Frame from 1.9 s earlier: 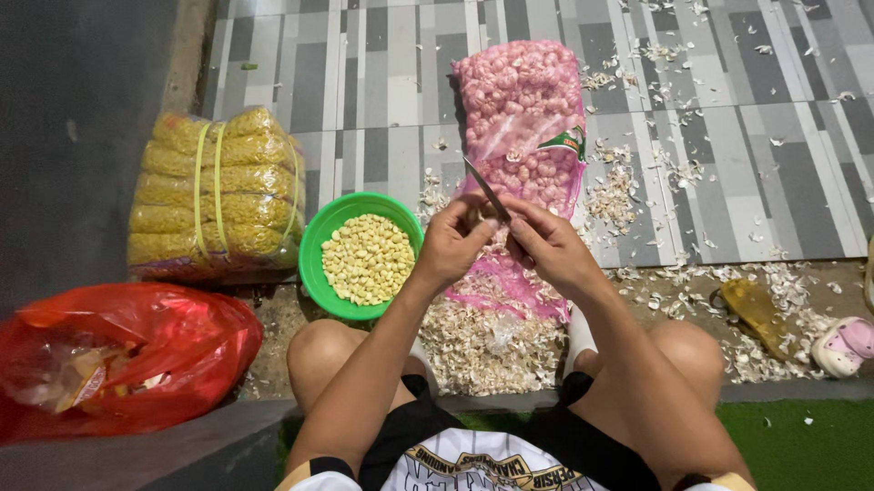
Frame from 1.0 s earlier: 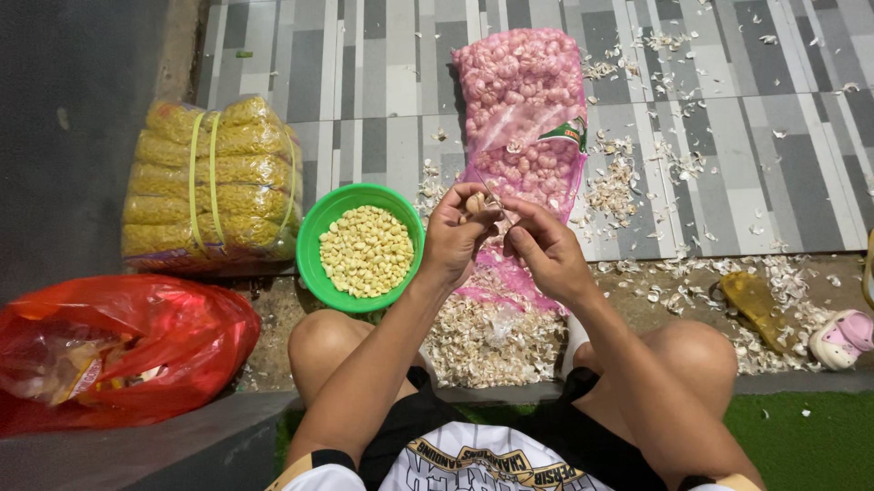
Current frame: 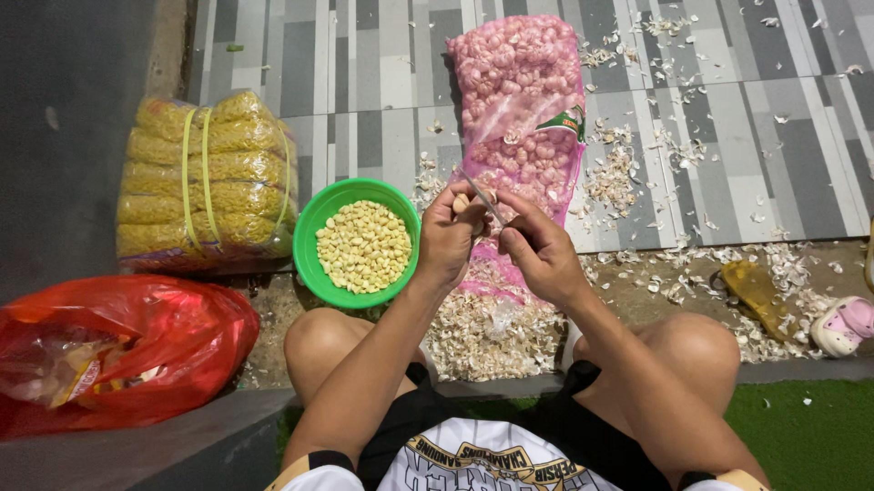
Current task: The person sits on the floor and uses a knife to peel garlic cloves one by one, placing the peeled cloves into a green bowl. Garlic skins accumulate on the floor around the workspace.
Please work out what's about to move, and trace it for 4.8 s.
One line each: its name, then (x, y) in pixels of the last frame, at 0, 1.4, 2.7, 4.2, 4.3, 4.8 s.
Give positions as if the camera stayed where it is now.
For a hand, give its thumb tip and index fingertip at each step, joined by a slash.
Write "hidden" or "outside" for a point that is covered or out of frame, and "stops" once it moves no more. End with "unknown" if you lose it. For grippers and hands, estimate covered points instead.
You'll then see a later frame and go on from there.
small paring knife: (492, 207) (488, 204) (496, 197) (514, 181) (526, 169) (501, 189)
garlic clove: (482, 205) (487, 218) (498, 218) (494, 212) (493, 208) (497, 199)
left hand: (484, 200)/(484, 192) (494, 212)/(491, 210) (490, 217)/(492, 211) (495, 216)/(499, 200) (493, 213)/(501, 195) (497, 206)/(498, 189)
right hand: (504, 235)/(500, 194) (503, 229)/(500, 203) (513, 221)/(501, 207) (533, 204)/(518, 194) (544, 198)/(529, 188) (520, 218)/(507, 198)

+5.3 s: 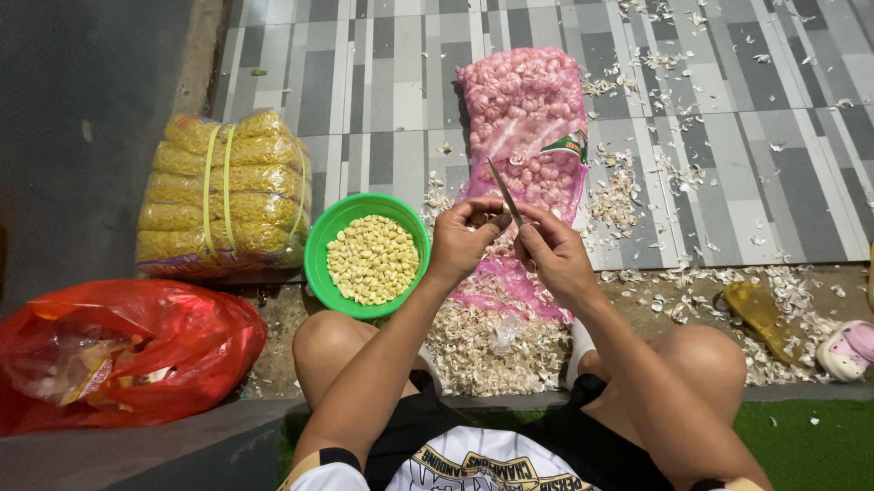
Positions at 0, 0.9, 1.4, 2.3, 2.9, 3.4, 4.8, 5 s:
garlic clove: hidden hidden hidden hidden hidden (437, 209) (493, 213) (497, 208)
left hand: (506, 219)/(504, 208) (505, 223)/(506, 214) (511, 223)/(504, 216) (491, 213)/(503, 211) (385, 217)/(383, 195) (448, 210)/(453, 194) (496, 214)/(496, 199) (496, 213)/(494, 201)
right hand: (523, 229)/(510, 209) (527, 224)/(512, 212) (524, 225)/(509, 216) (529, 220)/(517, 209) (535, 220)/(524, 210) (523, 231)/(519, 232) (515, 236)/(506, 209) (514, 234)/(508, 206)

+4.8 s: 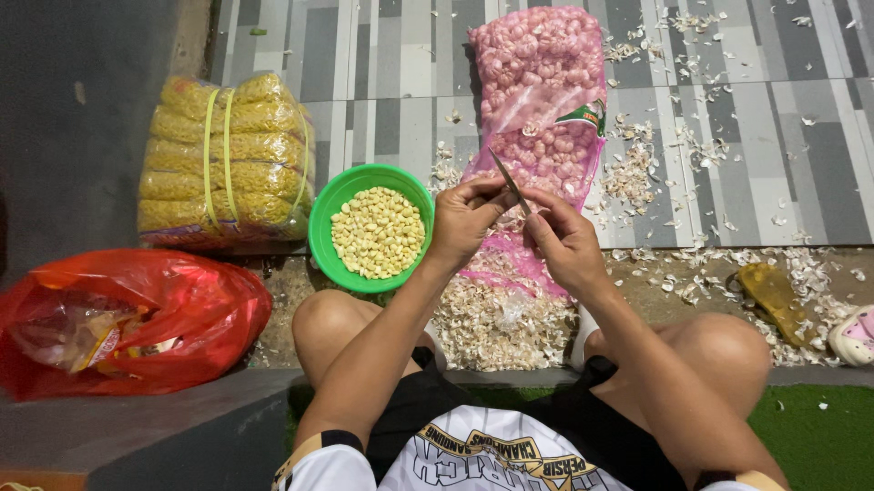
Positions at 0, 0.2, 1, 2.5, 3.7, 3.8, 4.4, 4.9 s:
small paring knife: (515, 190) (516, 186) (527, 182) (512, 194) (521, 191) (514, 192) (559, 158) (510, 187)
left hand: (509, 197)/(510, 181) (509, 196)/(508, 183) (511, 190)/(509, 181) (512, 206)/(513, 198) (512, 206)/(520, 195) (515, 209)/(521, 200) (511, 209)/(521, 187) (509, 207)/(509, 186)
right hand: (529, 220)/(521, 192) (528, 218)/(522, 188) (538, 213)/(525, 188) (524, 224)/(521, 196) (536, 217)/(528, 210) (534, 222)/(527, 213) (563, 190)/(559, 189) (525, 219)/(524, 183)

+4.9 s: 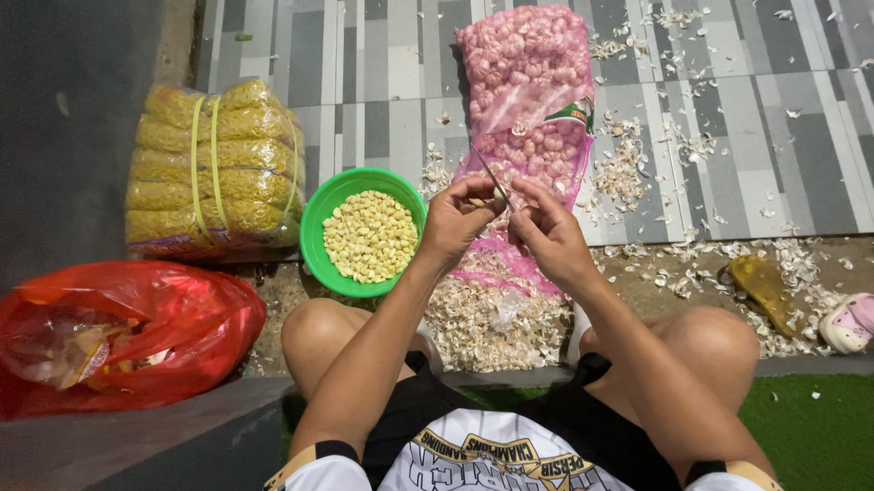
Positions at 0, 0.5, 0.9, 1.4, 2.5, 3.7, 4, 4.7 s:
right hand: (514, 218)/(512, 183) (518, 219)/(507, 190) (520, 214)/(509, 198) stops

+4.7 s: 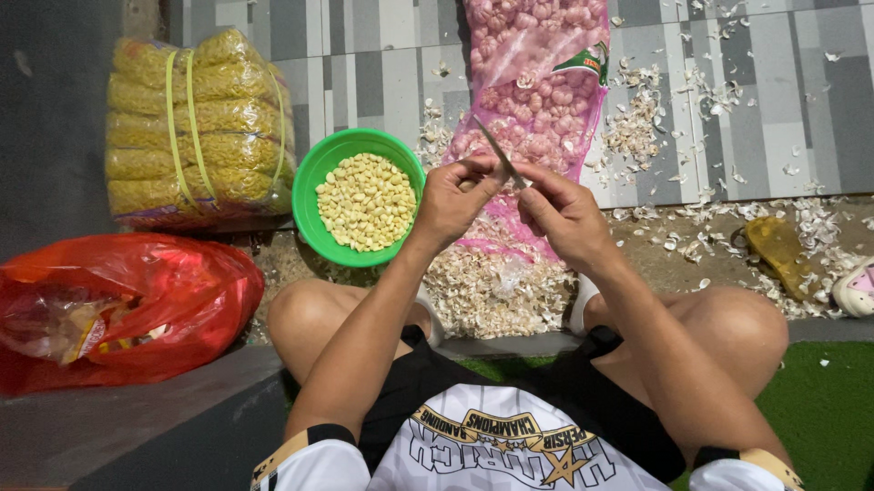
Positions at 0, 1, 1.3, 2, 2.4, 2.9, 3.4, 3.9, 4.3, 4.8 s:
small paring knife: (504, 160) (504, 158) (503, 157) (528, 142) (521, 164) (499, 177) (517, 169) (513, 197) (518, 173) (518, 163)
garlic clove: (503, 173) (504, 174) (506, 177) (488, 164) (484, 165) (480, 168) (468, 193) hidden hidden hidden
left hand: (503, 180)/(506, 168) (503, 187)/(508, 165) (501, 185)/(507, 168) (486, 166)/(501, 155) (479, 168)/(491, 156) (477, 168)/(485, 160) (465, 194)/(479, 183) (416, 168)/(425, 153) (466, 173)/(476, 155) (501, 173)/(503, 161)
right hand: (523, 197)/(510, 169) (524, 194)/(518, 161) (523, 193)/(511, 169) (544, 177)/(534, 155) (533, 189)/(520, 170) (518, 205)/(510, 179) (534, 196)/(526, 175) (535, 213)/(533, 208) (540, 194)/(536, 195) (537, 190)/(517, 176)

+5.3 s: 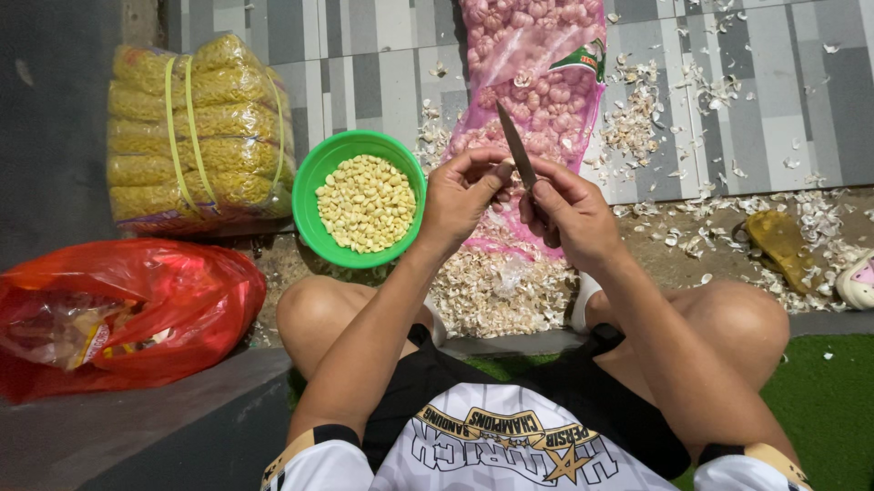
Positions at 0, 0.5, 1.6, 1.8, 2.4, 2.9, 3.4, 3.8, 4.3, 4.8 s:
garlic clove: (507, 165) (511, 165) (520, 178) (516, 174) (511, 170) stops
right hand: (541, 187)/(522, 159) (533, 193)/(518, 159) (532, 197)/(525, 170) (531, 200)/(525, 179) (537, 192)/(520, 169) stops

